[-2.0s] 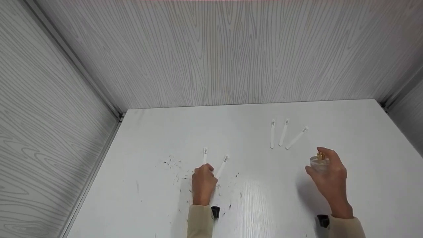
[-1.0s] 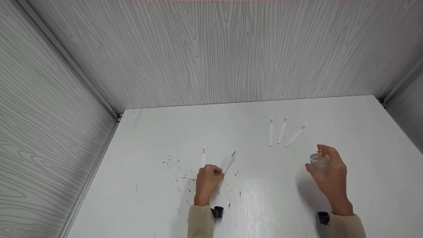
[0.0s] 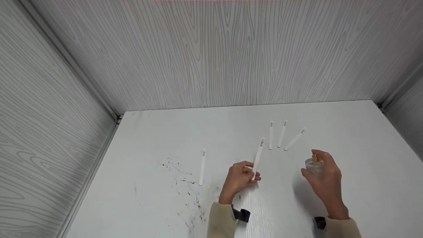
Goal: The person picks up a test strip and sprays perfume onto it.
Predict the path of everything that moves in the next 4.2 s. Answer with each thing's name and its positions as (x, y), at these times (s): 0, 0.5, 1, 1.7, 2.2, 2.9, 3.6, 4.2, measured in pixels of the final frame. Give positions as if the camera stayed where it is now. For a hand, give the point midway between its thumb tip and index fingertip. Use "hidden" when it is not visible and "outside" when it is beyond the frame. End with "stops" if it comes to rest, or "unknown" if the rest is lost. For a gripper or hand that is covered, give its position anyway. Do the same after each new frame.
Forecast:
white paper test strip: (257, 159) (270, 164) (277, 164) stops
left hand: (252, 166) (264, 168) (270, 170) stops

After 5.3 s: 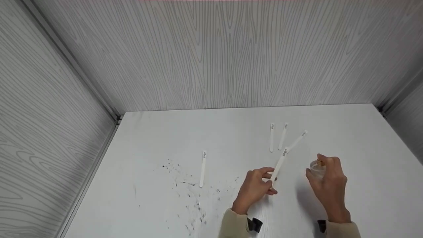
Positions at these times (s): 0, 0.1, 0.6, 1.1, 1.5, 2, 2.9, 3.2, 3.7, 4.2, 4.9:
white paper test strip: (279, 167) (279, 167) (276, 168) (269, 160) (265, 150) (262, 143) (263, 141) stops
left hand: (270, 173) (270, 173) (268, 172) (263, 165) (259, 156) (258, 151) (258, 145) (259, 142) (258, 141) (257, 140) (247, 147)

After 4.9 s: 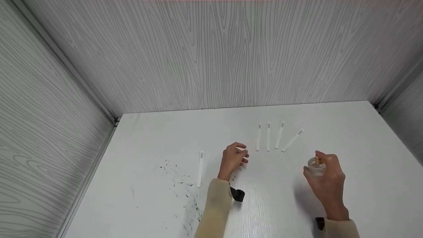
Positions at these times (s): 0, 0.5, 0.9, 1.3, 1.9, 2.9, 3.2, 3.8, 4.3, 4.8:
left hand: (244, 146) (233, 150) (221, 153) (212, 155) (201, 160) (192, 166) (191, 167) (193, 170) (196, 172) (196, 172)

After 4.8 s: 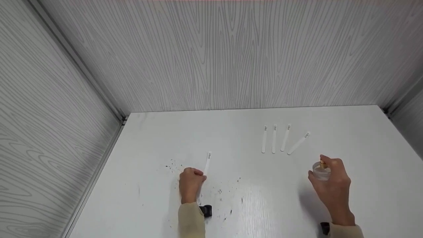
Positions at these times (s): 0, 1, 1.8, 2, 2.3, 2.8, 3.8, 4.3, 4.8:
white paper test strip: (206, 169) (215, 167) (245, 163) (252, 164) (259, 168) (267, 170) stops
left hand: (201, 172) (207, 169) (237, 168) (245, 169) (255, 172) (263, 174) stops

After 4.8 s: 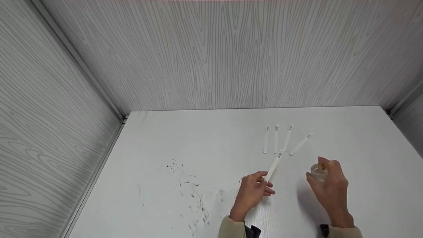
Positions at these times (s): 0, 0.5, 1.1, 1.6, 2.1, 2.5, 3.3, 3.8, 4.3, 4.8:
white paper test strip: (273, 169) (273, 169) (273, 169) (271, 167) (266, 153) (259, 144) (255, 140) stops
glass perfume bottle with gold nozzle: (319, 172) (320, 172) (320, 172) (325, 169) (331, 171) (333, 172) (334, 174) (337, 176) (335, 175) (334, 174)
right hand: (312, 164) (312, 163) (312, 164) (317, 160) (322, 162) (323, 163) (324, 165) (327, 167) (326, 167) (324, 165)

